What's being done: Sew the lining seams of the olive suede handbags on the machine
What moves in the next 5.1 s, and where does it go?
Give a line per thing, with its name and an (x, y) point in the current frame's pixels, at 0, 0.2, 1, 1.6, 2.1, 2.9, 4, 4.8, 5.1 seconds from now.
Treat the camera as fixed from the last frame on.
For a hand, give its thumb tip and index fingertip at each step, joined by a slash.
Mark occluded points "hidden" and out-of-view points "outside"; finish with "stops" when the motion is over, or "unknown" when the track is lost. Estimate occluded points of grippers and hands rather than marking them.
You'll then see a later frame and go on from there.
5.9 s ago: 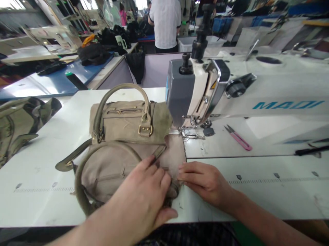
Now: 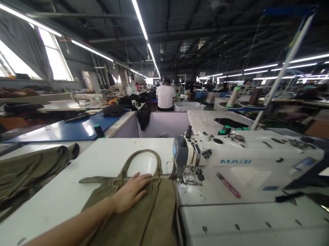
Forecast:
olive suede handbag: (136, 208) (116, 225) (113, 226) (112, 221) (124, 226) (127, 231) (120, 235) (133, 187) (140, 211)
left hand: (146, 189)/(155, 180) (144, 182)/(146, 178) (152, 189)/(161, 178) (151, 176)/(159, 174) (156, 191)/(167, 185) (162, 204)/(160, 207) (168, 188)/(163, 178) (169, 165)/(169, 163) (178, 175)/(177, 172)
right hand: (128, 204)/(124, 198) (156, 214)/(141, 220) (162, 227)/(159, 227) (167, 212)/(168, 194) (174, 201)/(175, 183) (184, 237)/(176, 238) outside (175, 208)/(170, 214) (189, 232)/(179, 231)

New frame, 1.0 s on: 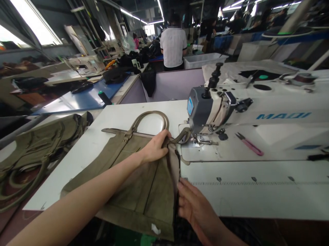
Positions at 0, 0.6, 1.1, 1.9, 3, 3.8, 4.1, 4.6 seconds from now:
olive suede handbag: (131, 176) (130, 172) (141, 176) (144, 180) (139, 182) (145, 147) (155, 165) (156, 164)
left hand: (164, 149)/(173, 139) (161, 137)/(170, 135) (168, 150)/(179, 145) (175, 160)/(173, 163) (180, 147)/(174, 139) (180, 127)/(179, 125) (190, 136)/(189, 134) (188, 136)/(189, 134)
right hand: (177, 179)/(173, 177) (180, 166)/(180, 152) (187, 158)/(187, 143) (198, 186)/(190, 187) (188, 212)/(182, 206) (188, 164)/(183, 168) (204, 183)/(193, 181) (207, 180)/(194, 178)

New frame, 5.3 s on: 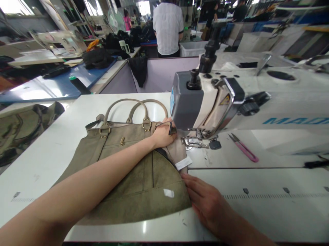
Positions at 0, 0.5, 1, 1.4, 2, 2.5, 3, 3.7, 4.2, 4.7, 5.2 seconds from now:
olive suede handbag: (130, 171) (128, 172) (111, 208) (122, 208) (127, 204) (125, 215) (129, 208) (131, 195) (129, 198) (133, 191) (136, 169)
left hand: (175, 131)/(177, 131) (159, 178)/(163, 173) outside outside (168, 238)/(178, 238) (173, 237)/(167, 236) (170, 232)/(172, 227) (151, 191)/(179, 175) (159, 190)/(177, 175) (167, 197)/(179, 186) (172, 181)/(177, 173)
right hand: (189, 194)/(172, 189) (192, 216)/(172, 213) outside outside outside outside outside outside outside outside (195, 215)/(185, 209)

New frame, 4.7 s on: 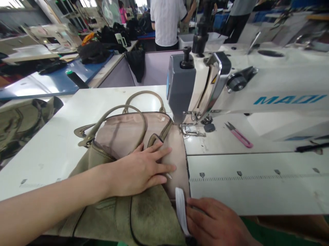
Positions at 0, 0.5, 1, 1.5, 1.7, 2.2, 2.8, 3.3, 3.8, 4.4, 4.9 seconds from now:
olive suede handbag: (133, 174) (135, 154) (133, 136) (128, 151) (136, 167) (135, 161) (130, 144) (124, 169) (120, 158) (128, 157) (130, 159)
left hand: (165, 179)/(176, 170) (169, 163)/(174, 158) (168, 132)/(167, 137) (166, 204)/(159, 208) (173, 172)/(179, 170) (162, 161)/(179, 147) (161, 139)/(166, 137) (164, 214)/(169, 193) (154, 207)/(162, 200) (155, 154)/(171, 139) (165, 160)/(180, 150)
right hand: (193, 222)/(184, 221) (190, 191)/(182, 188) (188, 157)/(180, 158) (186, 158)/(176, 154) (187, 166)/(178, 160) (189, 167)/(180, 163) (187, 151)/(175, 144) (190, 183)/(177, 180) (174, 187)/(173, 192) (184, 204)/(171, 208) (184, 190)/(174, 196)

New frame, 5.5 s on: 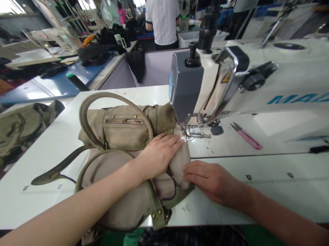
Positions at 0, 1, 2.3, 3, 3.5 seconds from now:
olive suede handbag: (134, 156) (134, 154) (136, 137) (138, 123) (134, 119)
left hand: (172, 154)/(185, 142) (171, 205)/(185, 177) (174, 170)/(181, 161) (173, 147)/(179, 142) (161, 141)/(164, 122)
right hand: (196, 178)/(183, 182) (194, 177)/(184, 177) (199, 166)/(183, 161) (195, 154)/(182, 142) (198, 154)/(185, 145)

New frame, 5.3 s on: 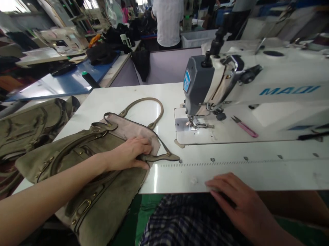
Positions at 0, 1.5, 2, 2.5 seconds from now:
olive suede handbag: (95, 174) (100, 174) (111, 166) (103, 171)
left hand: (151, 167)/(145, 158) (161, 135)/(156, 123) (157, 153)/(171, 134) (165, 146)/(167, 136)
right hand: (215, 190)/(207, 186) (232, 190)/(226, 192) unknown

